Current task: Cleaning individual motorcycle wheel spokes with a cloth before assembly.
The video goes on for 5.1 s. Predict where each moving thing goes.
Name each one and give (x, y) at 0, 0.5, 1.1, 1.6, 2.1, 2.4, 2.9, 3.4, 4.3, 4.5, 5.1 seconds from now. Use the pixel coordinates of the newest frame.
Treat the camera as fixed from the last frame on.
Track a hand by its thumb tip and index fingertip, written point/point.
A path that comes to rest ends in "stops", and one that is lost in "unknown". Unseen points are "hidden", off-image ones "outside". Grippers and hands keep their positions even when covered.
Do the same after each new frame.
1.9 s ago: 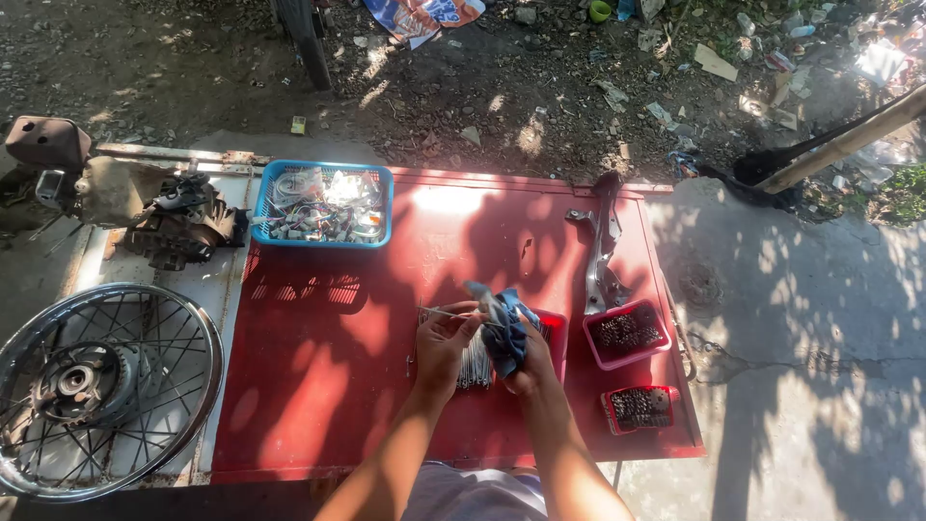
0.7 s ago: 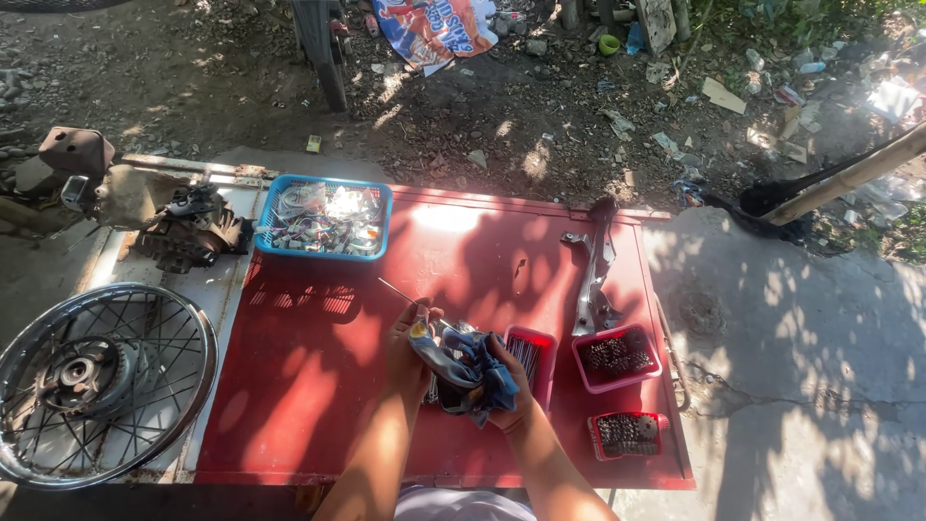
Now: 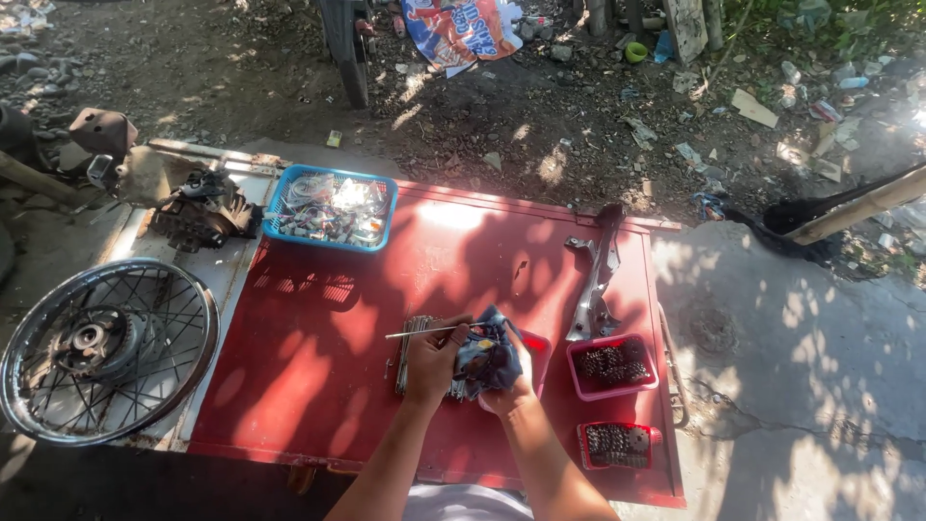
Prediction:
blue cloth rag: (489, 355) (490, 350) (477, 346) (485, 344) (479, 345) (457, 339) (483, 322) (498, 318) (490, 335) (500, 347) (497, 341)
metal wheel spoke: (430, 331) (409, 333) (417, 337) (424, 328) (425, 310) (440, 292) (456, 320) (445, 313) (426, 300) (462, 306) (410, 318)
left hand: (463, 324)/(469, 317) (442, 334)/(447, 332) (448, 335)/(459, 335) (446, 326)/(461, 328) (440, 313)/(452, 328) (440, 310)/(457, 314) (444, 322)/(461, 324) (480, 327)/(492, 328) (452, 305)/(461, 305) (473, 309)/(482, 303) (441, 310)/(447, 300)
right hand: (505, 324)/(491, 328) (522, 331)/(498, 320) (492, 326)/(478, 343) (496, 330)/(488, 342) (491, 329)/(482, 328) (440, 341)/(445, 344) (497, 313)/(487, 317) (491, 316)/(487, 318) (507, 339)/(484, 306) (510, 331)/(497, 328) (510, 324)/(499, 325)

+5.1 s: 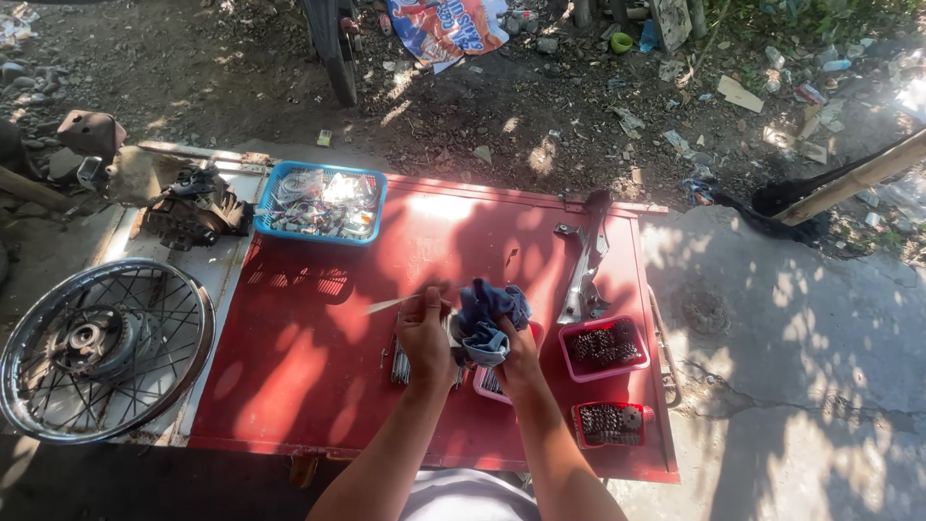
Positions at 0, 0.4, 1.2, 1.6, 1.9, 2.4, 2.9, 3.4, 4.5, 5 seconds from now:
blue cloth rag: (489, 320) (505, 307) (446, 299) (466, 293) (444, 302) (516, 268) (494, 285) (470, 291) (467, 302) (456, 296)
metal wheel spoke: (404, 301) (431, 314) (438, 320) (441, 324) (455, 319) (473, 314) (463, 312) hidden hidden hidden
left hand: (433, 292)/(439, 283) (436, 293)/(450, 293) (439, 310)/(443, 328) (443, 323)/(431, 359) (454, 315)/(458, 339) (452, 321)/(441, 359) (450, 305)/(440, 349) (439, 295)/(426, 338) (428, 306)/(414, 337) (434, 325)/(436, 343)
right hand: (500, 302)/(490, 304) (511, 311)/(501, 326) (452, 312)/(454, 311) (475, 314)/(464, 316) (463, 301)/(463, 305) (534, 257)/(525, 260) (454, 306)/(492, 292) (466, 303)/(474, 294) (461, 312)/(461, 303) (453, 302)/(458, 292)

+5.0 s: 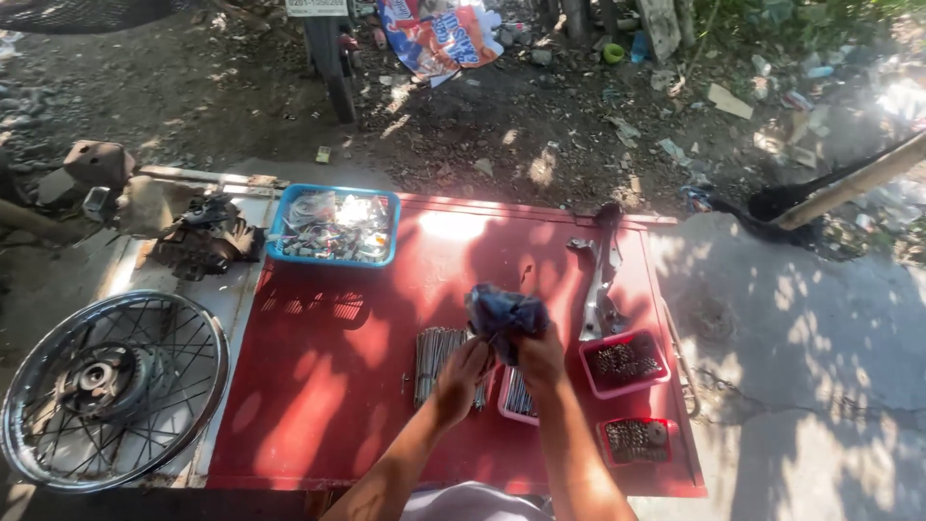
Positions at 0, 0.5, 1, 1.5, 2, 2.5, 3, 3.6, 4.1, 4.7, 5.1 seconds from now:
blue cloth rag: (505, 317) (546, 309) (503, 314) (477, 320) (519, 330) (515, 330) (600, 329) (585, 379) (567, 375) (552, 403) (541, 407)
metal wheel spoke: hidden (519, 340) (506, 343) (493, 345) (481, 347) (507, 347) (560, 349) (519, 342) (522, 370) (543, 387) hidden
left hand: (485, 347)/(488, 366) (496, 359)/(491, 374) (475, 352)/(474, 364) (430, 364)/(438, 355) (427, 366)/(446, 364) (485, 362)/(479, 409) (520, 356)/(529, 394) (540, 329)/(547, 335) (509, 355)/(520, 350) (538, 393)/(538, 391) (506, 420)/(510, 422)
right hand: (502, 323)/(507, 313) (560, 312)/(562, 305) (493, 326)/(508, 310) (479, 338)/(493, 318) (498, 307)/(511, 289) (520, 334)/(519, 324) (603, 329)/(591, 310) (568, 386)/(570, 372) (558, 385)/(555, 373) (544, 411)/(548, 415) (528, 405)/(538, 409)

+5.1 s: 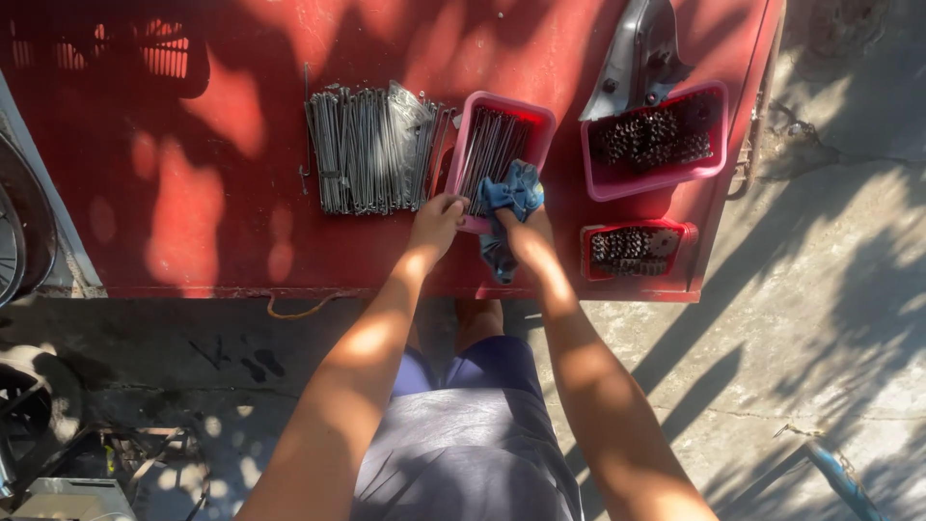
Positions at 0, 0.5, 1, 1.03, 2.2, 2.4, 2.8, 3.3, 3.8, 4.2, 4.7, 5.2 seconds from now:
blue cloth rag: (509, 204) (422, 212) (399, 236) (399, 238) (390, 251) (395, 254) (401, 264) (367, 312) (325, 344) (345, 310) (350, 328) (451, 251)
metal wheel spoke: hidden hidden hidden hidden hidden hidden hidden hidden hidden (371, 211) (337, 374) (237, 331)
left hand: (461, 205)/(470, 204) (384, 199)/(400, 206) (364, 174)/(389, 174) (363, 174)/(389, 175) (353, 183)/(383, 196) (358, 187)/(387, 202) (375, 214)/(382, 218) (284, 262)/(291, 239) (327, 308)/(347, 259) (340, 316)/(368, 308) (276, 437)/(310, 434) (167, 410)/(250, 411)
right hand: (485, 207)/(508, 200) (430, 196)/(430, 199) (402, 216)/(392, 183) (401, 217)/(394, 184) (388, 217)/(394, 197) (392, 219)/(396, 203) (392, 235)/(396, 226) (379, 288)/(363, 262) (357, 355)/(334, 317) (366, 323)/(355, 314) (368, 325)/(340, 312) (489, 231)/(499, 197)

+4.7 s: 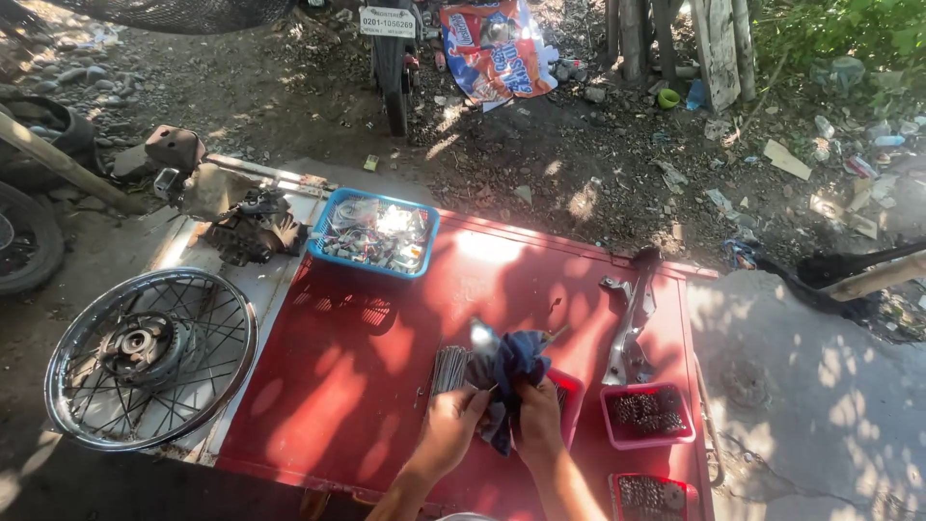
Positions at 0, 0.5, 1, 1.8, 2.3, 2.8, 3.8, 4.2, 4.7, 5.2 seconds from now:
blue cloth rag: (506, 376) (540, 364) (493, 355) (575, 343) (523, 348) (529, 340) (505, 344) (584, 324) (558, 321) (522, 338)
metal wheel spoke: (518, 365) (494, 343) (517, 354) (560, 375) (560, 351) (559, 329) (498, 302) (481, 319) hidden hidden
left hand: (483, 398)/(488, 414) (449, 378)/(468, 396) (491, 351)/(491, 385) (530, 393)/(514, 433) (515, 358)/(521, 386) (517, 359)/(506, 384) (505, 364)/(509, 378) (476, 349)/(471, 376) (499, 369)/(494, 379) (494, 385)/(497, 388)
right hand: (515, 374)/(505, 368) (557, 352)/(560, 341) (500, 360)/(490, 367) (596, 345)/(588, 335) (540, 364)/(522, 344) (550, 344)/(530, 336) (514, 352)/(503, 351) (594, 326)/(593, 331) (569, 317)/(591, 295) (526, 354)/(518, 331)

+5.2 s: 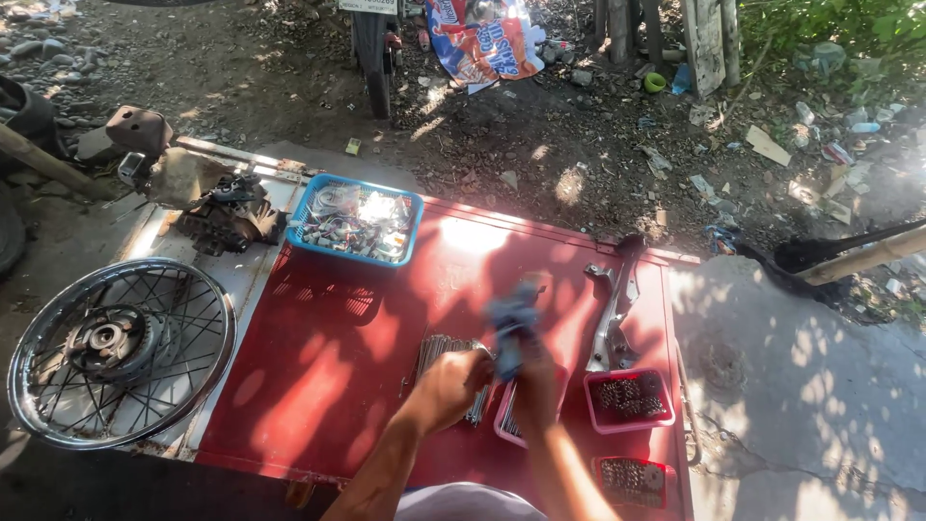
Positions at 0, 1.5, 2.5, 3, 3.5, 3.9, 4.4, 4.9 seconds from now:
blue cloth rag: (512, 323) (481, 340) (513, 352) (536, 344) (495, 366) (497, 373) (488, 360) (505, 350)
metal wheel spoke: hidden (440, 356) (459, 341) (495, 346) (463, 350) hidden hidden hidden
left hand: (485, 370)/(488, 373) (404, 359)/(403, 386) (411, 312)/(405, 353) (438, 342)/(445, 372) (470, 356)/(475, 336) (438, 338)/(441, 326) (485, 365)/(496, 357) (489, 380)/(474, 376)
right hand: (516, 338)/(508, 316) (491, 350)/(489, 334) (513, 358)/(516, 350) (555, 337)/(540, 331) (510, 349)/(491, 343) (519, 359)/(500, 357) (485, 342)/(478, 351) (508, 342)/(502, 338)

